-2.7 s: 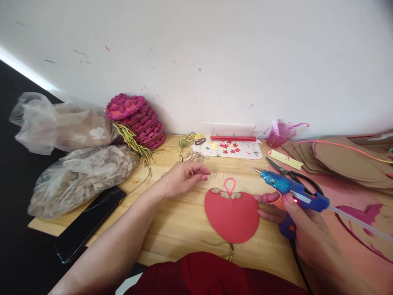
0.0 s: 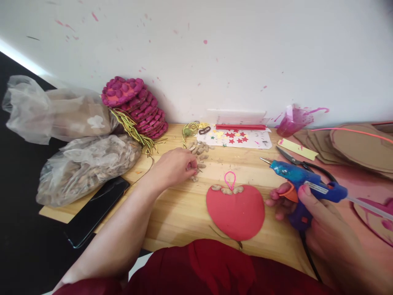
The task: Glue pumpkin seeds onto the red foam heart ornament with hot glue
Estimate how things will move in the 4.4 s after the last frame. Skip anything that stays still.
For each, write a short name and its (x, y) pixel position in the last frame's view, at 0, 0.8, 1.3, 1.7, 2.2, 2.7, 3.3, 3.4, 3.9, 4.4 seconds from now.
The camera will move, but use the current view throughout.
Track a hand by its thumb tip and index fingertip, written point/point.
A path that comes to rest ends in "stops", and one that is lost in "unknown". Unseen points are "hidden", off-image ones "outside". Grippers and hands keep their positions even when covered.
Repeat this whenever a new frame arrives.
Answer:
left hand: (193, 169)/(194, 171) (209, 170)/(210, 170) (208, 168)/(216, 170) (212, 165)/(208, 166) (207, 169)/(209, 171) (211, 156)/(203, 158) (210, 163)/(218, 164) (210, 163)/(217, 165) (214, 170)/(218, 172) (212, 166)/(211, 164)

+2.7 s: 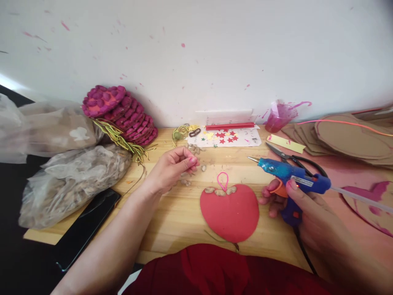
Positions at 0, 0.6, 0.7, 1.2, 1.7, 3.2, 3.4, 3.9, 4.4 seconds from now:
left hand: (199, 159)/(192, 162) (201, 166)/(209, 166) (201, 166)/(208, 167) (205, 172)/(209, 174) (204, 168)/(203, 166) (203, 170)/(205, 170) (201, 164)/(203, 165) (196, 159)/(198, 164) (198, 165)/(203, 166)

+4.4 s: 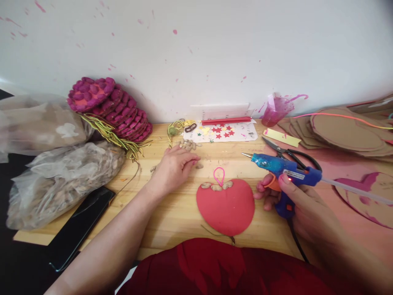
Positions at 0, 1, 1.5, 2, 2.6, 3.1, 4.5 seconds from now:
blue hot glue gun: (287, 170) (288, 169) (289, 170) (310, 179) (291, 197) stops
pumpkin seed: (199, 166) (201, 167) (204, 165) (229, 162) (230, 169) (229, 172) (230, 172)
left hand: (194, 161)/(199, 162) (199, 164)/(199, 167) (203, 164)/(202, 166) (230, 166)/(223, 170) (231, 172)/(227, 173) stops
right hand: (276, 176)/(266, 184) (279, 175)/(268, 185) (280, 176)/(269, 187) (296, 188)/(277, 191) (281, 209)/(275, 216) (276, 210)/(276, 219) (275, 210)/(276, 218)

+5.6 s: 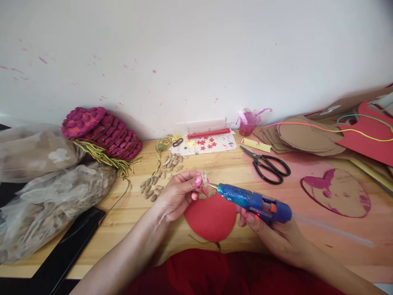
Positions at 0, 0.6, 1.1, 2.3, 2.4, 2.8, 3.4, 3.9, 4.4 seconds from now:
blue hot glue gun: (254, 202) (252, 202) (254, 201) (255, 179) stops
pumpkin seed: (204, 177) (205, 178) (204, 178) (222, 188) stops
left hand: (204, 179)/(202, 180) (205, 180)/(203, 180) (205, 180)/(203, 182) (220, 191)/(223, 192) (219, 191)/(222, 192) (219, 190)/(221, 191) (218, 189)/(220, 190) (218, 189)/(220, 190) (211, 194)/(219, 190)
right hand: (245, 216)/(240, 219) (243, 216)/(242, 221) (244, 215)/(242, 220) (248, 185)/(238, 187) (247, 186)/(237, 187) (246, 187)/(237, 188) (246, 187)/(237, 187) (246, 187)/(236, 185) (246, 186)/(239, 188)

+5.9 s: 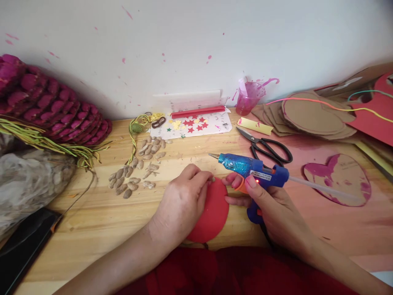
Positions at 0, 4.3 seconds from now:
left hand: (204, 181)/(213, 179) (200, 194)/(207, 182)
right hand: (244, 179)/(232, 180) (242, 178)/(241, 164)

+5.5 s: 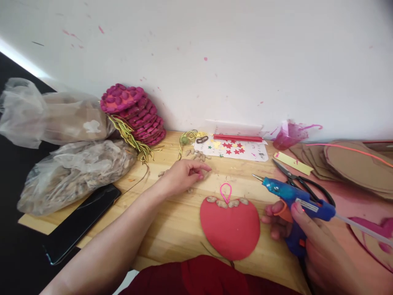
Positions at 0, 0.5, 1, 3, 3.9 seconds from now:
left hand: (203, 176)/(210, 170) (200, 172)/(206, 170) (201, 173)/(208, 171) (222, 236)/(223, 194) (186, 156)/(190, 156)
right hand: (289, 201)/(279, 211) (290, 197)/(286, 217) unknown

